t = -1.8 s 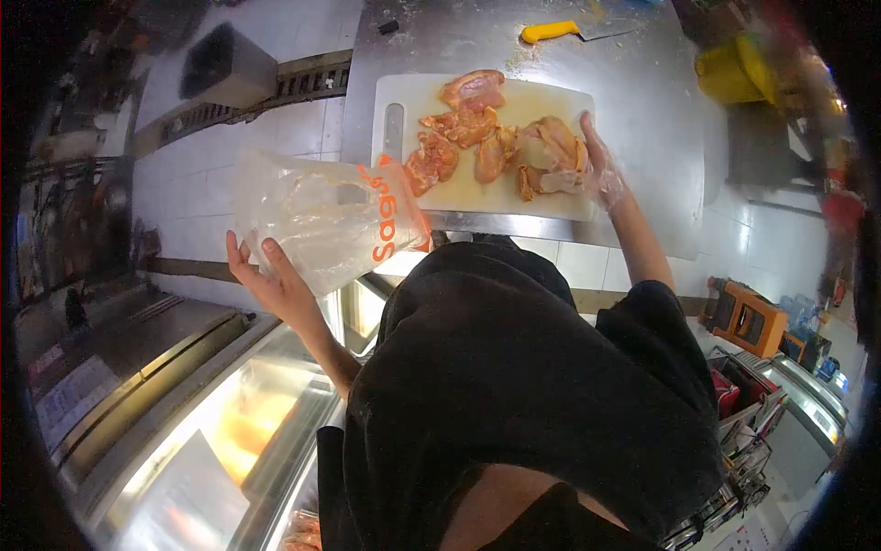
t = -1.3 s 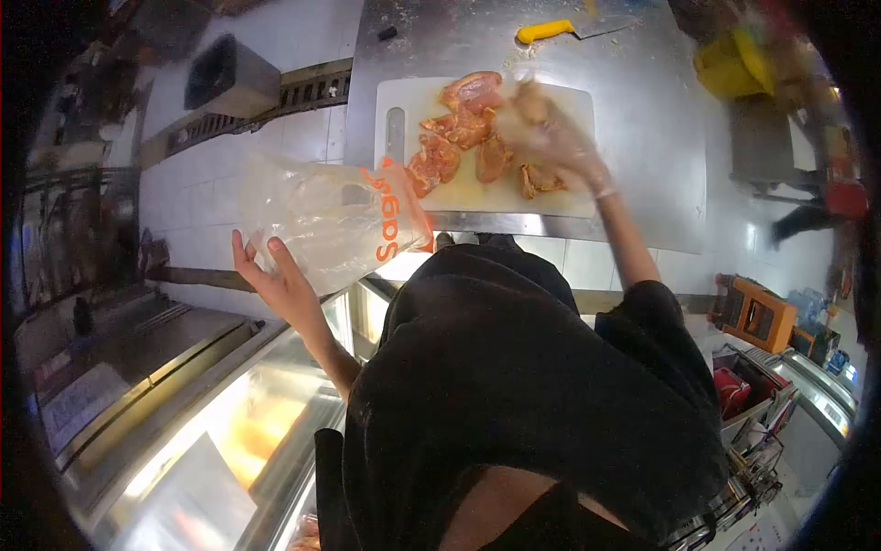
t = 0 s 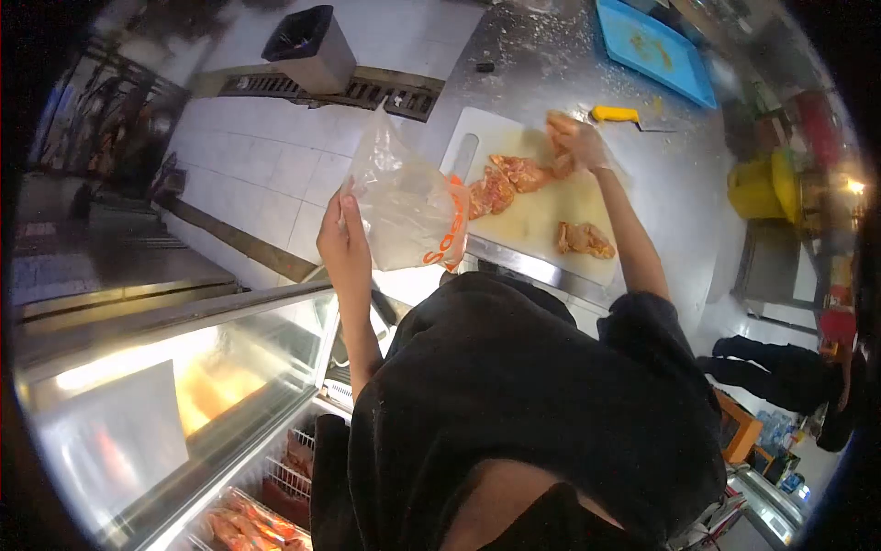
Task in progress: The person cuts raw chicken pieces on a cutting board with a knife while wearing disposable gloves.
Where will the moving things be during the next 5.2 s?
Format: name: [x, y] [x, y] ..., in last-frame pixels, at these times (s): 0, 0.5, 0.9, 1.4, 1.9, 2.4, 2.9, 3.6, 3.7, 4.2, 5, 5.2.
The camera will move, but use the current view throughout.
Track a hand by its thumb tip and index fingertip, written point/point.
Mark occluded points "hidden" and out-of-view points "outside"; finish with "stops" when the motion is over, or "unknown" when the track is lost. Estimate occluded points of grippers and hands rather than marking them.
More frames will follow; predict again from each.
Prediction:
clear plastic bag with orange print: [403, 204] [457, 187] [443, 191] [415, 177] [421, 174] [449, 162] [481, 155] [469, 159] [476, 162] [488, 184] [374, 285] [326, 355]
handful of pale raw chicken pieces: [562, 142] [481, 208] [457, 190] hidden hidden hidden hidden hidden hidden hidden hidden hidden
handful of reddish raw chicken pieces: [502, 185] [502, 185] [502, 185] [502, 185] [499, 182] [531, 161] [524, 168] [560, 176] [539, 189] [482, 156] hidden hidden
left hand: [350, 196]/[349, 182] [463, 191]/[467, 175] [408, 179]/[422, 163] [358, 160]/[373, 142] [373, 164]/[389, 146] [423, 126]/[436, 114] [454, 120]/[467, 108] [443, 136]/[457, 121] [455, 143]/[466, 128] [482, 181]/[483, 162] [331, 324]/[335, 295] [313, 405]/[311, 385]
right hand: [555, 139]/[554, 115] [481, 181]/[466, 187] [454, 164]/[452, 184] [536, 169]/[538, 134] [496, 188]/[500, 173] [533, 153]/[529, 150] [529, 167]/[533, 159] [558, 170]/[530, 155] [536, 176]/[510, 169] [464, 166]/[461, 161] [559, 170]/[457, 154] [409, 323]/[360, 269]

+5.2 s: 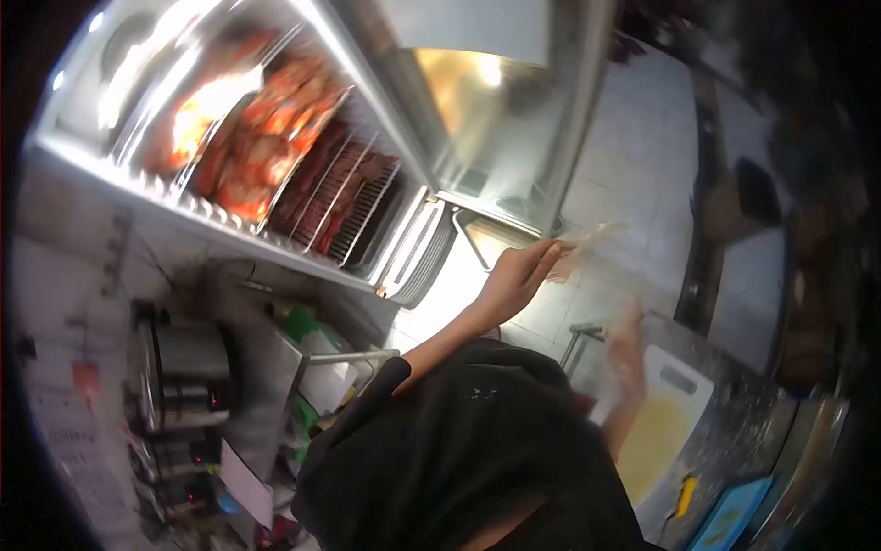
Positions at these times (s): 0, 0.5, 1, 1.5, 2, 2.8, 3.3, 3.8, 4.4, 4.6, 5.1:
clear plastic bag with orange print: [571, 256] [405, 242] [284, 19] [281, 25] [281, 25] [281, 25] [281, 25] hidden hidden hidden hidden
glass refrigerator door: [496, 83] [496, 83] [496, 83] [496, 83] [496, 83] [484, 11] [406, 86] [310, 137] [310, 137] hidden hidden
left hand: [558, 251]/[567, 247] [365, 168]/[373, 157] [210, 176]/[207, 165] [259, 158]/[262, 148] [457, 127]/[431, 114] [499, 252]/[497, 251] [510, 342]/[536, 317] [639, 363]/[655, 356] [721, 389]/[716, 399] [738, 402]/[731, 409] [764, 416]/[762, 428]
right hand: [601, 345]/[637, 298] [424, 233]/[428, 216] [278, 13]/[275, 16] [286, 12]/[270, 29] [473, 27]/[475, 14] [611, 27]/[612, 33] [628, 196]/[675, 221] [659, 348]/[690, 370] [709, 373]/[719, 370] [734, 402]/[739, 402] [724, 437]/[727, 454]

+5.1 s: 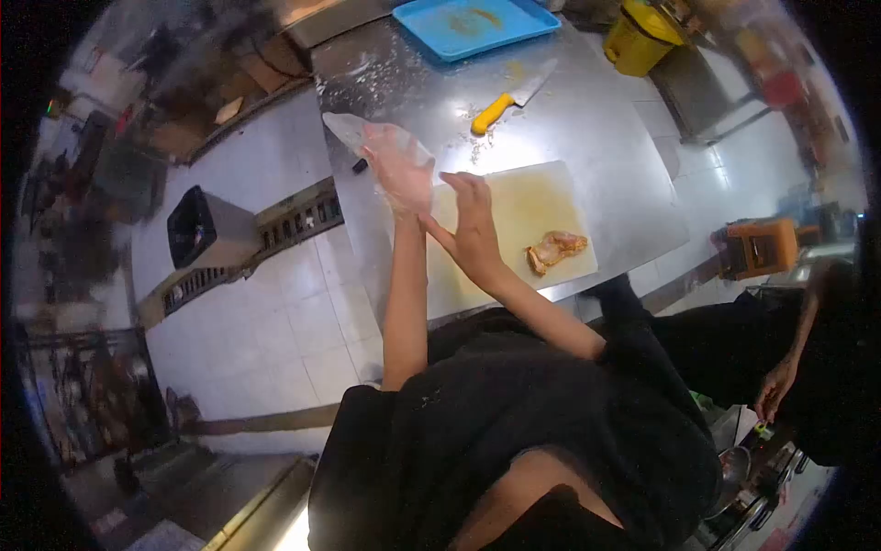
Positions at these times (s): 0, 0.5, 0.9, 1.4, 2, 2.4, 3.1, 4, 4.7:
yellow-handled knife: [512, 98] [512, 98] [512, 98] [523, 91] [646, 236] [633, 257] [589, 237] [578, 234] [545, 249]
raw chicken piece with yellowish skin: [556, 251] [556, 251] [556, 251] [556, 251] [563, 245] [553, 212] [516, 224] [530, 235] [523, 241]
left hand: [360, 153]/[369, 126] [341, 124]/[347, 108] [311, 139]/[317, 119] [372, 197]/[362, 189] [554, 264]/[553, 257] [552, 191]/[555, 202] [517, 241]/[510, 224] [532, 242]/[524, 218] [522, 251]/[525, 237]
right hand: [431, 211]/[443, 186] [413, 188]/[419, 177] [443, 183]/[444, 185] [510, 115]/[528, 110] [635, 278]/[633, 274] [623, 293]/[620, 280] [601, 287]/[605, 287] [592, 284]/[598, 282] [562, 303]/[571, 301]

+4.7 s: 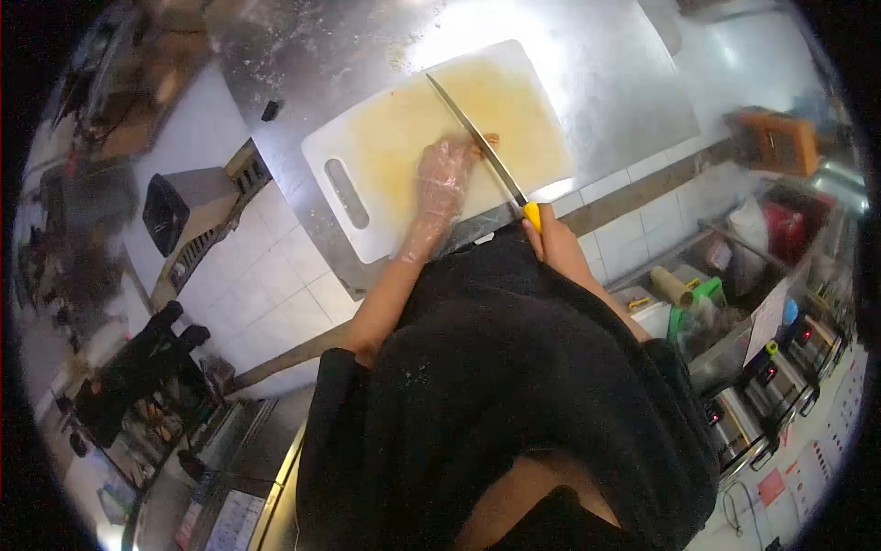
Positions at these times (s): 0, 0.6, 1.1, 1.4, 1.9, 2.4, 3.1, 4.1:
yellow-handled knife: [493, 158] [483, 156] [530, 184] [531, 154] [489, 174] [494, 181] [498, 161] [515, 160]
raw chicken piece with yellowish skin: [468, 149] [466, 148] [466, 151] [457, 159] [453, 159] [457, 159] [442, 165] [432, 155]
small round chicken chunk: hidden hidden [502, 135] [523, 119] stops
left hand: [469, 161]/[469, 143] [467, 156]/[471, 144] [469, 158]/[471, 143] [438, 159]/[426, 140] [465, 167]/[465, 148] [464, 165]/[463, 151] [432, 177]/[431, 156] [422, 157]/[435, 151]
right hand: [527, 223]/[540, 216] [522, 216]/[537, 210] [565, 246]/[578, 238] [558, 220]/[570, 217] [524, 241]/[539, 237] [524, 241]/[538, 232] [533, 225]/[548, 220] [545, 223]/[558, 220]

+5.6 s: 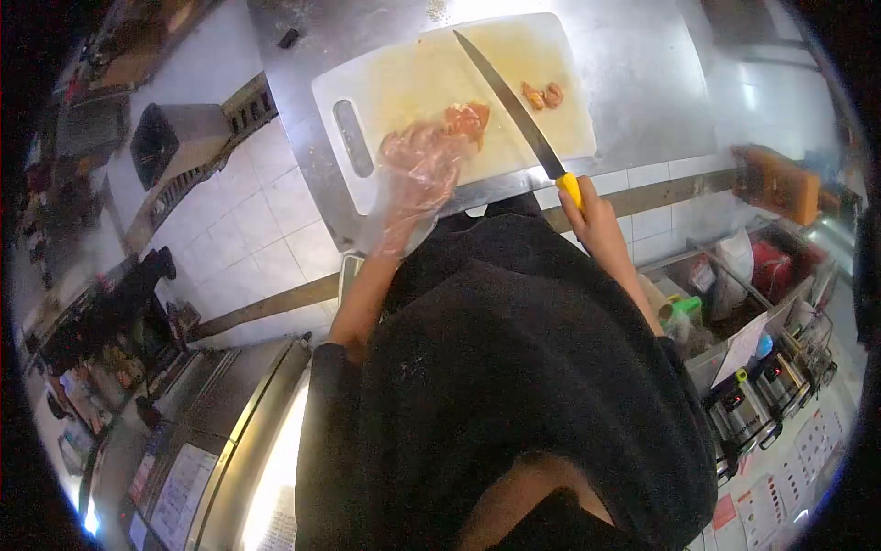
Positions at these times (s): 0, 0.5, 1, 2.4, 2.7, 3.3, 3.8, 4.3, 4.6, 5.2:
yellow-handled knife: [529, 127] [501, 139] [469, 109] [507, 126] [500, 124] [487, 149] [486, 146] [446, 116] [478, 139] [493, 150]
raw chicken piece with yellowish skin: [458, 127] [461, 125] [447, 115] [453, 123] [446, 128] [442, 133] [443, 132] [434, 128] [437, 130] [435, 138]
left hand: [455, 155]/[460, 135] [475, 137]/[473, 120] [460, 128]/[462, 112] [463, 138]/[469, 120] [422, 144]/[413, 125] [452, 139]/[453, 126] [452, 140]/[456, 123] [448, 139]/[456, 118] [450, 133]/[456, 118] [440, 147]/[446, 133]
right hand: [561, 195]/[574, 192] [549, 196]/[566, 188] [525, 163]/[539, 154] [553, 187]/[567, 184] [546, 188]/[560, 187] [535, 212]/[553, 209] [540, 216]/[556, 210] [502, 170]/[516, 157] [538, 197]/[551, 190] [550, 209]/[561, 199]

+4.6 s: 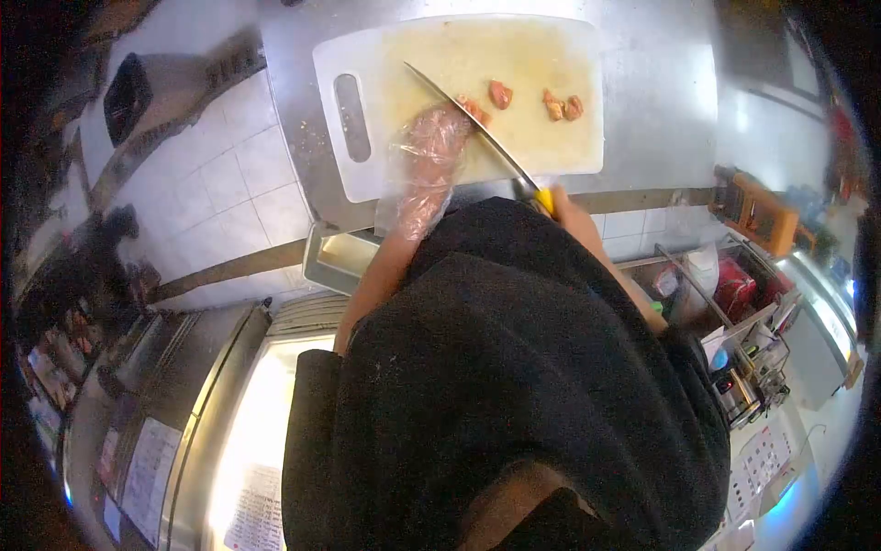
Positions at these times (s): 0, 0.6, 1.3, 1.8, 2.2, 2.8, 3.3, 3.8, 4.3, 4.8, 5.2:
yellow-handled knife: [489, 138] [500, 152] [564, 156] [528, 130] [492, 122] [476, 101] [499, 139] [592, 164] [590, 169] [591, 167] [545, 137]
small strip of raw chicken: hidden [470, 105] [474, 114] [451, 77] [451, 76] [444, 72] [432, 72] [470, 77] [510, 86] [480, 75] hidden
left hand: [463, 130]/[472, 115] [448, 141]/[458, 129] [477, 122]/[465, 112] [440, 93]/[434, 84] [441, 94]/[445, 77] [440, 103]/[442, 75] [431, 87]/[424, 78] [490, 103]/[502, 79] [508, 97]/[514, 85] [471, 88]/[478, 69] [484, 92]/[489, 81]
right hand: [540, 209]/[554, 203] [548, 220]/[560, 212] [577, 239]/[584, 235] [553, 208]/[563, 204] [523, 190]/[539, 189] [508, 169]/[525, 164] [536, 215]/[550, 210] [587, 245]/[593, 246] [584, 246]/[587, 247] [587, 240]/[590, 239] [556, 209]/[566, 207]

